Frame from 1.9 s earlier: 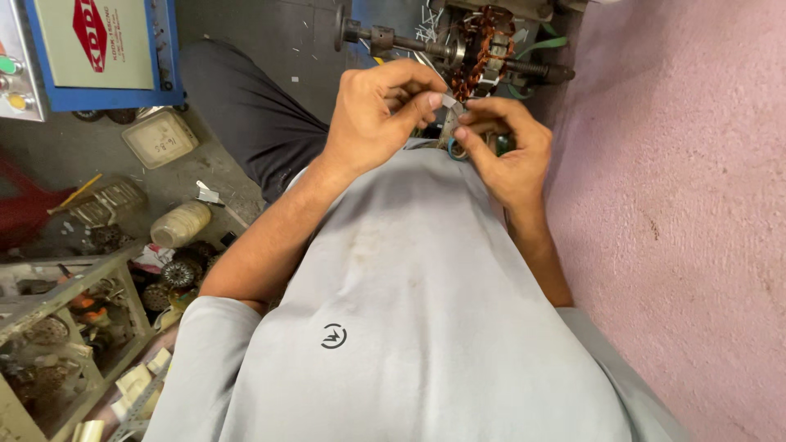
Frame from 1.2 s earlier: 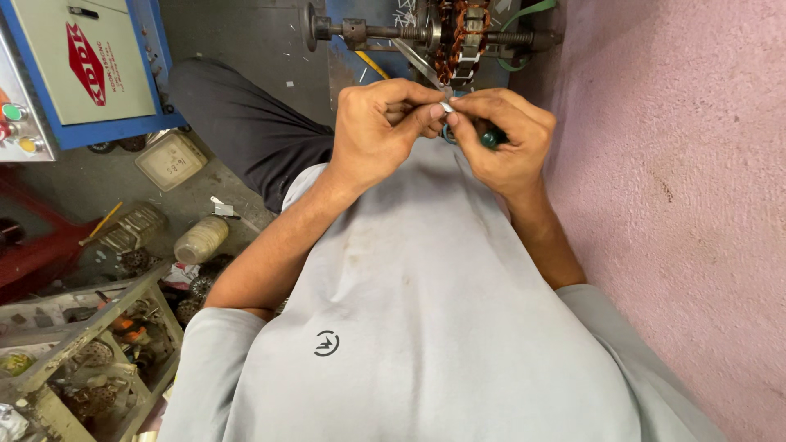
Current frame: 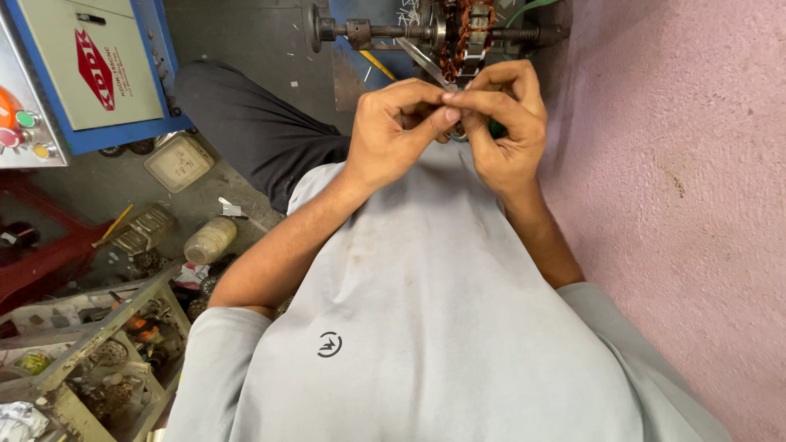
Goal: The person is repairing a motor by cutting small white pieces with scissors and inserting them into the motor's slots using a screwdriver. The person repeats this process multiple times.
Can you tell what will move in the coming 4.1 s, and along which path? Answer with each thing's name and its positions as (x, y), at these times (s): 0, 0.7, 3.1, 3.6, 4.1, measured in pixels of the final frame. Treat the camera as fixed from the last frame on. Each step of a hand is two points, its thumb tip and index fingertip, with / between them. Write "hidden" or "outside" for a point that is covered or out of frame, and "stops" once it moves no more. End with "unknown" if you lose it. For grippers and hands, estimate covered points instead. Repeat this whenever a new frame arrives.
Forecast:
green-handled screwdriver: (495, 126) (495, 128) (521, 85) (527, 58) hidden
small white insulation piece: (450, 101) (452, 107) (506, 45) (496, 48) (494, 56)
right hand: (459, 100)/(462, 90) (456, 105)/(462, 95) (506, 53)/(515, 44) (504, 55)/(510, 41) (510, 60)/(503, 54)

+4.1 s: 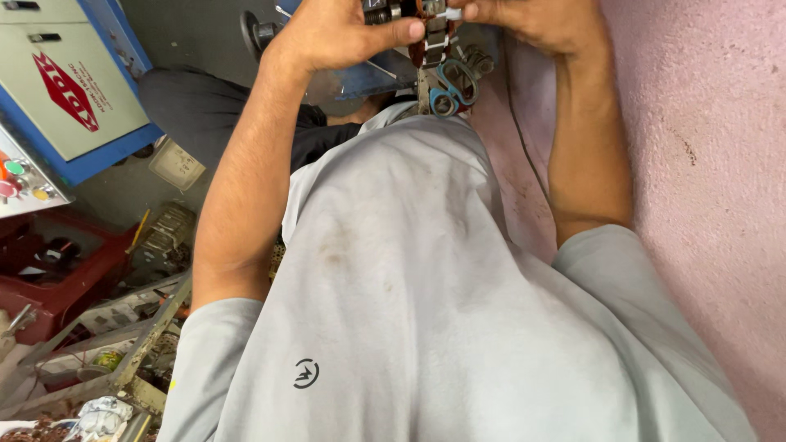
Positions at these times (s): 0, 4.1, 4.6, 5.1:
green-handled screwdriver: hidden outside (511, 1) (527, 1)
right hand: (471, 16)/(463, 8) outside unknown

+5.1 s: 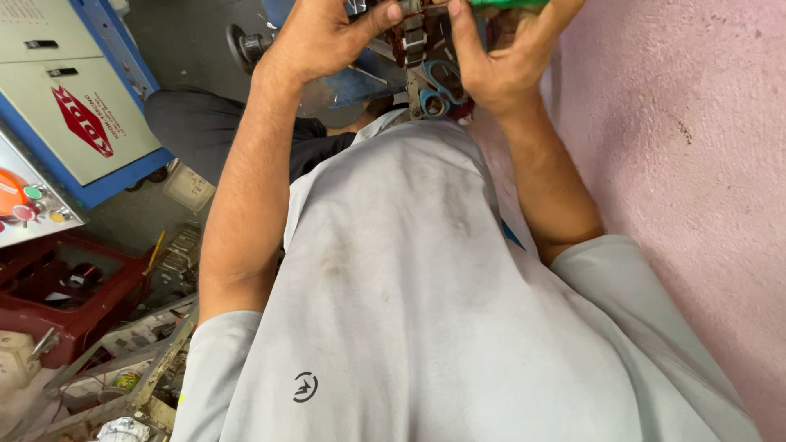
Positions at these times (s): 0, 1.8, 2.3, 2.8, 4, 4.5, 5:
blue-handled scissors: (427, 77) (427, 77) (427, 77) (427, 77) (427, 77) (427, 77) (414, 60)
green-handled screwdriver: (497, 2) hidden hidden outside (438, 191) (437, 194) (436, 198)
small white insulation piece: hidden hidden hidden outside (377, 185) (383, 160) (315, 122)
left hand: (396, 13)/outside (303, 220)/(301, 202) (337, 248)/(335, 229) (362, 204)/(342, 167) (373, 181)/(363, 175) (386, 173)/(376, 156) (313, 132)/(305, 101)

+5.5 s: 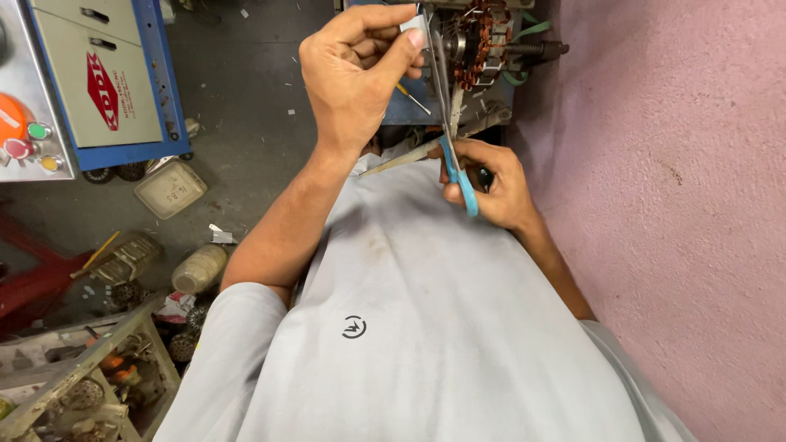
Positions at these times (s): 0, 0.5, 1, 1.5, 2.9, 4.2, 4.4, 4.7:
blue-handled scissors: (446, 128) (446, 126) (453, 128) (484, 118) (455, 123) (442, 124) (444, 124) (451, 129)
green-handled screwdriver: (483, 177) (481, 179) (487, 181) (506, 176) (493, 176) (476, 173) (477, 173) (488, 172)
left hand: (414, 34)/(410, 11) (410, 33)/(407, 11) (415, 41)/(414, 15) (420, 39)/(411, 22) (422, 38)/(417, 14) (406, 33)/(388, 0) (406, 33)/(389, 2) (413, 39)/(396, 10)
right hand: (444, 190)/(444, 161) (434, 182)/(444, 167) (444, 182)/(453, 170) (465, 176)/(468, 157) (446, 179)/(455, 162) (431, 177)/(441, 160) (433, 177)/(442, 160) (448, 177)/(458, 161)

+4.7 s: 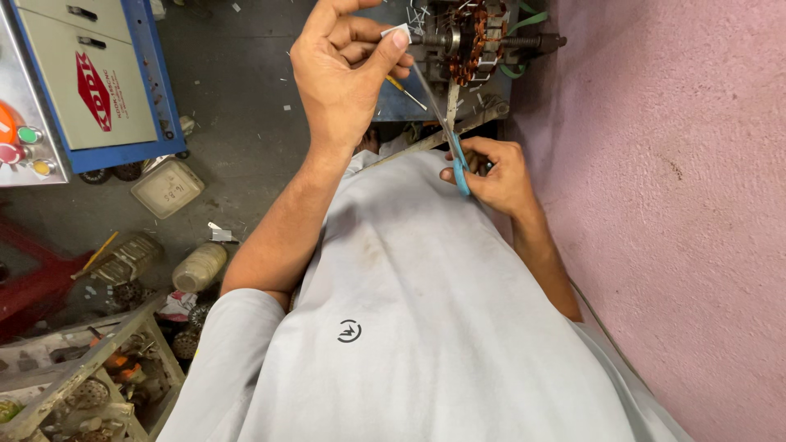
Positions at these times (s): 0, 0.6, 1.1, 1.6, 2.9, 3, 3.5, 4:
blue-handled scissors: (443, 124) (472, 91) stops
green-handled screwdriver: (484, 166) (492, 126) (492, 153) (500, 158) (503, 162) (502, 163) (503, 166) (508, 163)
small white insulation piece: (397, 34) (442, 105) (454, 129) (459, 123) (458, 130) (458, 129) (460, 128) (469, 128)
left hand: (399, 33)/(381, 1) (436, 98)/(437, 91) (453, 122)/(452, 115) (453, 119)/(459, 113) (453, 133)/(458, 125) (454, 132)/(457, 121) (455, 127)/(460, 121) (461, 127)/(464, 117)
right hand: (444, 172)/(453, 155) (456, 115)/(467, 94) (457, 128)/(468, 124) (463, 126)/(470, 116) (465, 131)/(474, 122) (465, 129)/(475, 124) (467, 132)/(474, 122) (467, 133)/(481, 120)

